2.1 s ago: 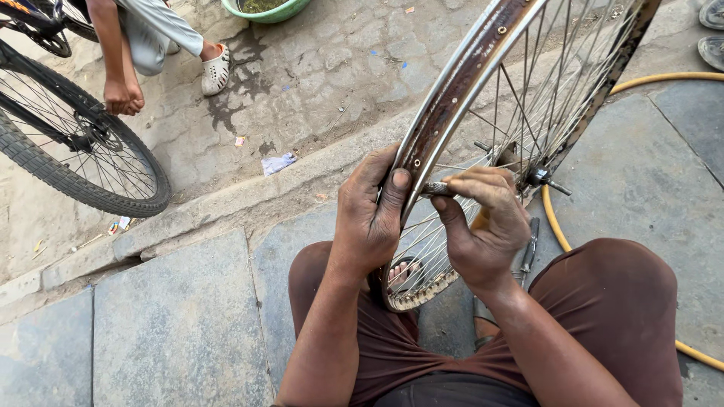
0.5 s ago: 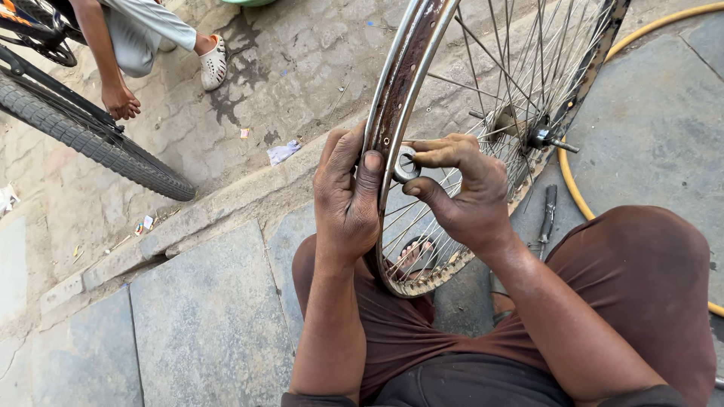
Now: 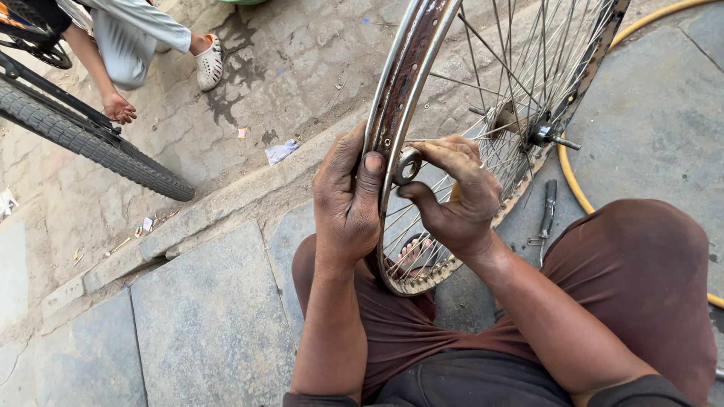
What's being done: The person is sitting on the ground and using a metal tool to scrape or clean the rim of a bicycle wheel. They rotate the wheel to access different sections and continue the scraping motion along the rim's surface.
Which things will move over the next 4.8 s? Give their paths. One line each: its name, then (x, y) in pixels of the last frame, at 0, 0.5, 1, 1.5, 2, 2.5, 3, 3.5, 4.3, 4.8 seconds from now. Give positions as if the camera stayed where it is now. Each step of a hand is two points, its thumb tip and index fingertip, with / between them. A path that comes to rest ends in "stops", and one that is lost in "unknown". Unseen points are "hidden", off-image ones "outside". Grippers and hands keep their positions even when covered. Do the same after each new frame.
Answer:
rusty spoked bicycle wheel: (500, 119) (501, 120) (499, 125) (495, 128) (501, 132) (508, 134) (490, 119) (550, 122) (550, 127) (565, 132)
round metal spoke key: (407, 165) (407, 174) (400, 178) (407, 173) (415, 176) (416, 172) (420, 172) (413, 158) (462, 154) (490, 163)
small steel spanner: hidden hidden hidden hidden hidden hidden hidden (665, 328) (636, 291) (594, 186)
left hand: (376, 154)/(377, 123) (377, 161)/(377, 127) (371, 159)/(376, 134) (377, 156)/(388, 149) (380, 156)/(386, 138) (384, 156)/(392, 141) (370, 174)/(367, 142) (380, 151)/(395, 148) (423, 155)/(434, 119) (464, 135)/(475, 137)
right hand: (399, 194)/(422, 160) (412, 176)/(418, 174) (389, 189)/(407, 163) (403, 185)/(416, 151) (419, 180)/(416, 158) (423, 166)/(419, 168) (426, 191)/(437, 169) (681, 260)/(697, 264) (625, 279)/(626, 284) (553, 206)/(545, 214)

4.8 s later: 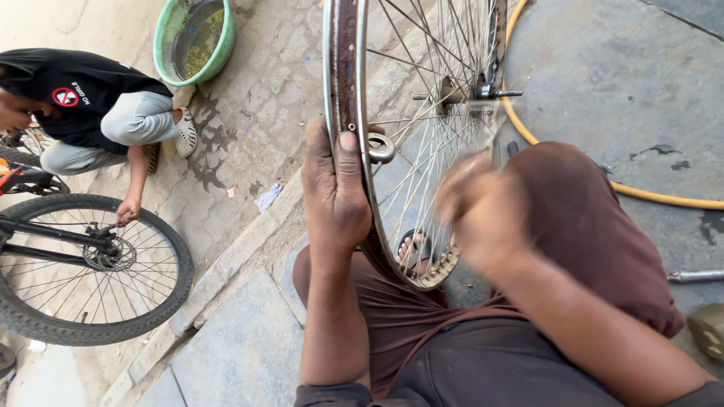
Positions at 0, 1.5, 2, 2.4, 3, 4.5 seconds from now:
rusty spoked bicycle wheel: (424, 102) (421, 88) (394, 85) (374, 86) (386, 80) (373, 76)
round metal spoke key: (379, 147) (378, 163) (377, 154) (375, 148) hidden hidden
small steel spanner: (489, 136) (531, 319) stops
left hand: (345, 132)/(362, 130) (349, 143)/(352, 152) (344, 151)/(349, 162) (304, 164)/(338, 148) (361, 159)/(326, 177) (345, 163)/(309, 153)
right hand: (475, 164)/(470, 174) (376, 179)/(379, 141) (371, 145)/(375, 158) (362, 169)/(366, 138) (363, 176)/(364, 157) (348, 165)/(358, 162)

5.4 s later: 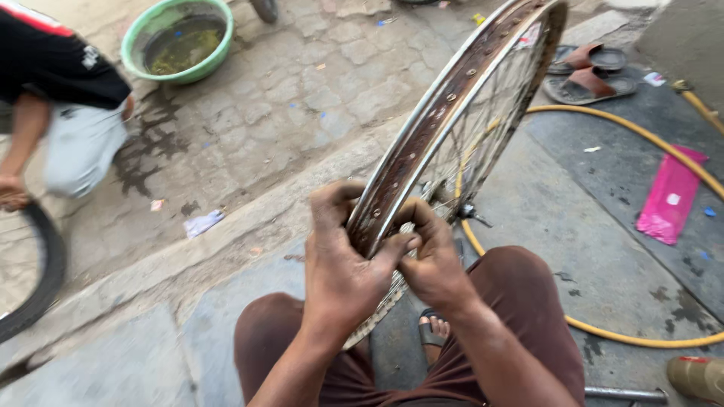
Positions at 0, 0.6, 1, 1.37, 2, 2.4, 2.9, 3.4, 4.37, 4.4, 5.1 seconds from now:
rusty spoked bicycle wheel: (458, 158) (441, 157) (431, 177) (432, 173) (447, 161) (435, 170) (451, 174) (464, 186) (494, 171) (493, 170) (488, 166)
round metal spoke key: hidden hidden (403, 246) (402, 226) (409, 226) (415, 226) (422, 225) (431, 256) (414, 215) (416, 214) (409, 227)
left hand: (404, 233)/(354, 188) (364, 214)/(364, 203) (368, 212)/(374, 189) (371, 209)/(376, 181) (381, 209)/(382, 187) (384, 209)/(384, 186) (399, 213)/(390, 187) (399, 209)/(391, 183) (393, 205)/(382, 168) (392, 206)/(381, 169) (400, 208)/(392, 173)
right hand: (378, 244)/(383, 229) (378, 232)/(393, 218) (373, 221)/(397, 230) (398, 244)/(402, 215) (386, 237)/(417, 210) (389, 235)/(410, 202) (406, 239)/(433, 208) (437, 257)/(444, 241) (420, 231)/(412, 205) (423, 232)/(415, 204) (421, 215)/(388, 222)

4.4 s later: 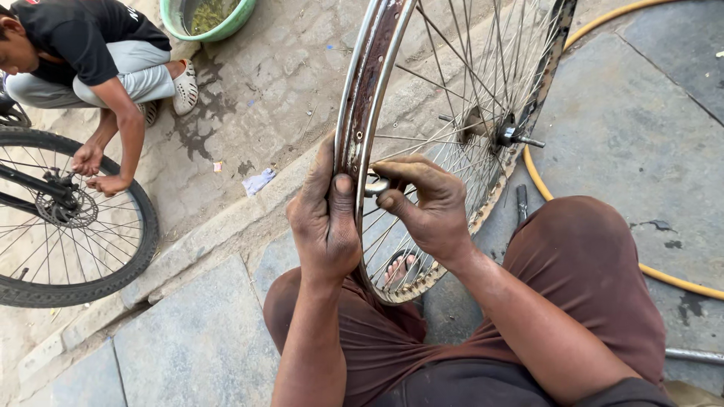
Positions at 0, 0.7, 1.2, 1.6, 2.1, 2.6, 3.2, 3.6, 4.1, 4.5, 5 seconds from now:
rusty spoked bicycle wheel: (464, 124) (449, 123) (415, 106) (427, 109) (414, 122) (418, 133) (422, 132) (450, 141) (469, 132) (475, 132) (485, 135)
round metal spoke key: (374, 182) (381, 193) hidden hidden hidden (389, 193) (383, 196) (379, 198) (377, 180) (375, 180) (383, 189)
left hand: (344, 175)/(330, 135) (349, 179)/(339, 140) (346, 186)/(337, 146) (340, 189)/(333, 147) (347, 179)/(340, 140) (344, 172)/(339, 133) (368, 177)/(362, 144) (348, 170)/(349, 143) (344, 169)/(340, 140) (345, 169)/(339, 136) (361, 178)/(352, 140)
right hand: (381, 202)/(376, 170) (386, 181)/(365, 186) (387, 209)/(373, 191) (376, 213)/(368, 193) (371, 212)/(373, 186) (384, 197)/(375, 173) (393, 188)/(378, 184) (382, 186)/(369, 168) (376, 180)/(369, 164) (374, 206)/(383, 165) (380, 207)/(393, 175)

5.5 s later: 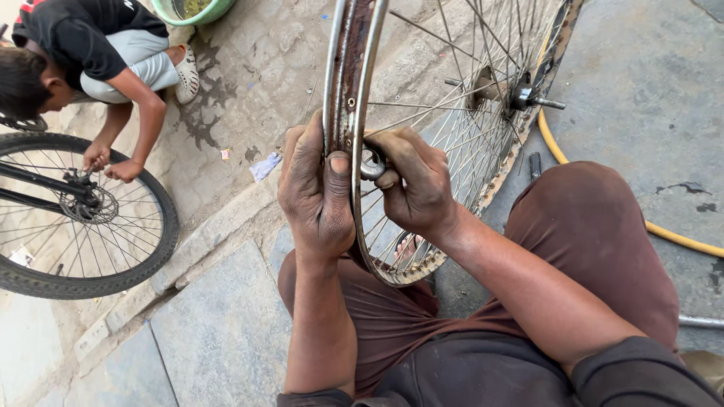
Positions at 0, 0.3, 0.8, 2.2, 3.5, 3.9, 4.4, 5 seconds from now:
rusty spoked bicycle wheel: (458, 96) (460, 98) (458, 104) (474, 103) (453, 105) (462, 100) (470, 101) (467, 105)
round metal spoke key: (371, 163) (368, 161) (365, 168) (380, 170) (411, 173) (407, 173) (388, 190) (388, 197)
left hand: (342, 154)/(325, 115) (337, 154)/(323, 113) (331, 155)/(324, 115) (349, 144)/(344, 111) (332, 141)/(331, 99) (354, 152)/(347, 101) (352, 156)/(348, 128) (351, 162)/(346, 129)
right hand: (372, 174)/(365, 138) (376, 167)/(356, 146) (372, 189)/(363, 140) (382, 141)/(367, 157) (408, 188)/(421, 162) (409, 173)/(415, 153) (382, 218)/(393, 173) (386, 224)/(389, 177)

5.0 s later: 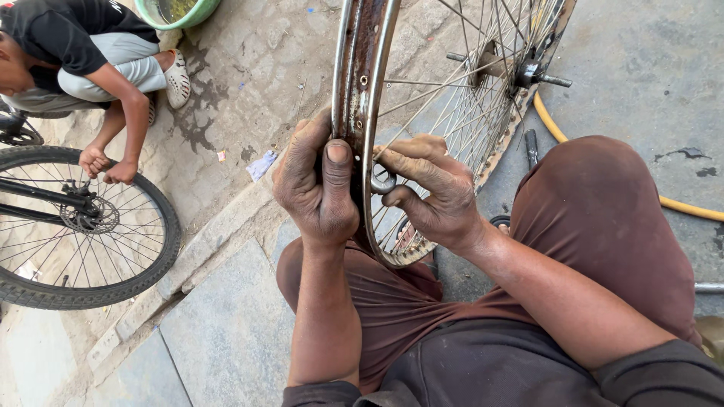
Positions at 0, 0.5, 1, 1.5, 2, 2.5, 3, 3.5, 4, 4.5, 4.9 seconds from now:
rusty spoked bicycle wheel: (458, 77) (470, 80) (466, 75) (417, 58) (379, 100) (389, 99) (386, 90) (385, 83) (386, 87) (393, 104) (415, 89)
round metal spoke key: (382, 179) (392, 179) (380, 173) (381, 172) (382, 172) (386, 167) (387, 170) (385, 160) (384, 149) (383, 139) (367, 172)
left hand: (342, 142)/(336, 109) (353, 145)/(345, 115) (348, 128)/(344, 111) (344, 129)/(345, 105) (328, 141)/(322, 105) (326, 140)/(320, 103) (334, 136)/(327, 102) (341, 138)/(338, 105) (332, 124)/(342, 102) (315, 140)/(325, 109) (302, 133)/(306, 107)
right hand: (381, 207)/(382, 159) (386, 168)/(382, 168) (385, 158)/(379, 151) (374, 168)/(379, 157) (389, 179)/(367, 155) (375, 173)/(371, 156) (373, 184)/(387, 150) (395, 184)/(387, 164) (364, 162)/(384, 151) (395, 142)/(392, 136) (365, 195)/(371, 174)

